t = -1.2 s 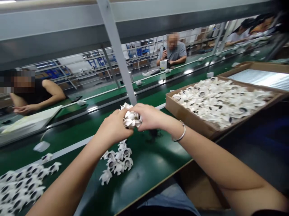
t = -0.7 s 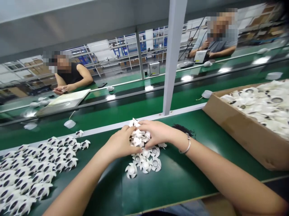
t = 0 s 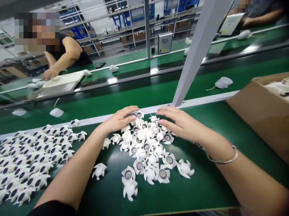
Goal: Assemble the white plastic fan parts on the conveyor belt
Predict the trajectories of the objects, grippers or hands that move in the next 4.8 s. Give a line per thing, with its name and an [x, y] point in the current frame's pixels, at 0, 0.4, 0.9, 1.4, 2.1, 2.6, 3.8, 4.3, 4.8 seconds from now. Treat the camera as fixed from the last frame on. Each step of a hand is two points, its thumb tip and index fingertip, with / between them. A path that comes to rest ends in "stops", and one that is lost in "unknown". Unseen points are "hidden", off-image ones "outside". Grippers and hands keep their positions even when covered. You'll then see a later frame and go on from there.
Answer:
left hand: [137, 118]/[140, 110] [139, 134]/[145, 120] [150, 123]/[162, 121] [151, 116]/[158, 112] [153, 114]/[154, 116] [153, 114]/[154, 115] [150, 119]/[151, 113] stops
right hand: [161, 123]/[155, 116] [167, 167]/[175, 135] [169, 134]/[169, 115] [174, 131]/[166, 125] [180, 129]/[177, 120] [178, 139]/[173, 128] [179, 121]/[181, 124] [181, 125]/[182, 128] [162, 115]/[161, 118]

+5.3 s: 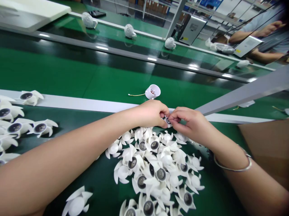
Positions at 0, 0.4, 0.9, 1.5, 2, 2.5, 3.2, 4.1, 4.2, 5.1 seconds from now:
white fan blade: [180, 137] [180, 137] [180, 137] [180, 137] [180, 137] [180, 137] [180, 137] [183, 125] [185, 121] [169, 119]
round white fan housing with wire: [153, 92] [153, 92] [164, 99] [197, 119] [184, 122] hidden hidden hidden hidden hidden
left hand: [168, 127]/[167, 122] [169, 127]/[168, 121] [167, 128]/[168, 119] [179, 103]/[168, 111] [176, 116]/[170, 111] [205, 149]/[193, 139] [194, 157]/[185, 137] [192, 162]/[189, 135] [191, 154]/[189, 129] [176, 128]/[174, 123]
right hand: [172, 122]/[172, 125] [174, 116]/[173, 121] unknown

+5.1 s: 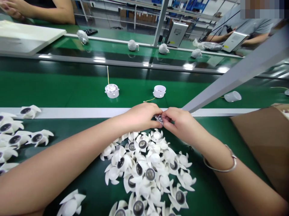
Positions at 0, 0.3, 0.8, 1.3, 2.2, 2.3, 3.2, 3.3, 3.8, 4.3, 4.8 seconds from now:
white fan blade: hidden hidden hidden hidden [139, 126] [139, 126] [158, 120] [158, 121] [160, 122] [158, 121] [160, 122]
round white fan housing with wire: [159, 91] [159, 91] [159, 91] [177, 97] [166, 121] [167, 122] [148, 91] stops
left hand: [163, 126]/[162, 122] [162, 125]/[161, 121] [162, 126]/[164, 115] [163, 124]/[165, 111] [163, 114]/[157, 110] [159, 117]/[154, 109] [161, 129]/[158, 116] [160, 129]/[159, 117] [158, 126]/[162, 123] [156, 126]/[159, 124] [158, 126]/[160, 121]
right hand: [164, 119]/[165, 123] [162, 119]/[162, 122] [157, 91]/[145, 85] [167, 97]/[172, 91] [166, 127]/[163, 122] [168, 126]/[164, 119] [198, 140]/[202, 146] [198, 139]/[203, 144] [165, 124]/[165, 127] [163, 124]/[162, 125] [165, 97]/[150, 90]

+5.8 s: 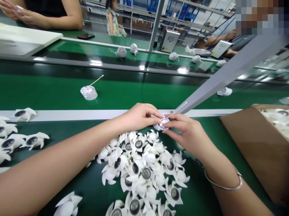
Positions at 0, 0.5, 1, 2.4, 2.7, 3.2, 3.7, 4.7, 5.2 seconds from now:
round white fan housing with wire: [163, 123] [169, 128] [7, 84] stops
round white fan housing with wire: [224, 92] [224, 92] [224, 92] [224, 92] [224, 92] [224, 92] [224, 92] [224, 92] [156, 84]
left hand: [162, 120]/[164, 119] [161, 125]/[160, 116] [155, 140]/[159, 138] [153, 134]/[159, 131] [153, 134]/[158, 131] [153, 134]/[158, 130] [159, 130]/[163, 120] unknown
right hand: [165, 129]/[161, 127] [165, 131]/[162, 127] [190, 139]/[191, 146] [166, 132]/[165, 136] [162, 132]/[161, 136] [161, 135]/[165, 142] [179, 121]/[174, 121] unknown

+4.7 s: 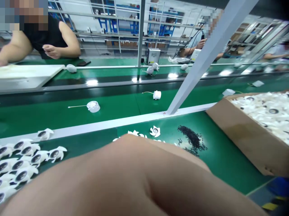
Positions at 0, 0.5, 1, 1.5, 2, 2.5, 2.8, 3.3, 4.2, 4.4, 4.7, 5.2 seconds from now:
white fan blade: hidden hidden hidden hidden hidden hidden hidden hidden [145, 139] [145, 135] [149, 127] [150, 128]
round white fan housing with wire: [157, 95] [147, 92] [145, 103] [143, 122] [146, 120] [149, 120] [158, 116] [156, 125] [72, 112] stops

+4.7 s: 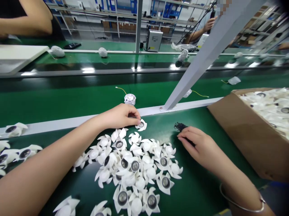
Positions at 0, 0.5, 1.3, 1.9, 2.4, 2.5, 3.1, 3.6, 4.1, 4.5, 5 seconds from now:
round white fan housing with wire: [187, 94] [187, 94] [187, 94] [187, 94] [145, 97] [145, 97] [159, 118] [142, 123] [140, 122] [143, 119] [136, 95]
left hand: [142, 124]/[139, 122] [139, 130]/[143, 123] [140, 131]/[142, 125] [140, 131]/[142, 125] [138, 131]/[141, 124] [138, 127]/[140, 120] [137, 117]/[139, 113] [139, 113]/[139, 113] [142, 123]/[141, 115] [139, 126]/[136, 119] [151, 134]/[156, 128]
right hand: [181, 138]/[178, 139] [174, 134]/[174, 138] [142, 125]/[141, 128] [145, 121]/[145, 120] [151, 100]/[144, 96] [147, 102]/[146, 96] [156, 119]/[163, 104] [145, 129]/[142, 116] [144, 130]/[140, 129] [150, 123]/[146, 118] [170, 152]/[167, 144]

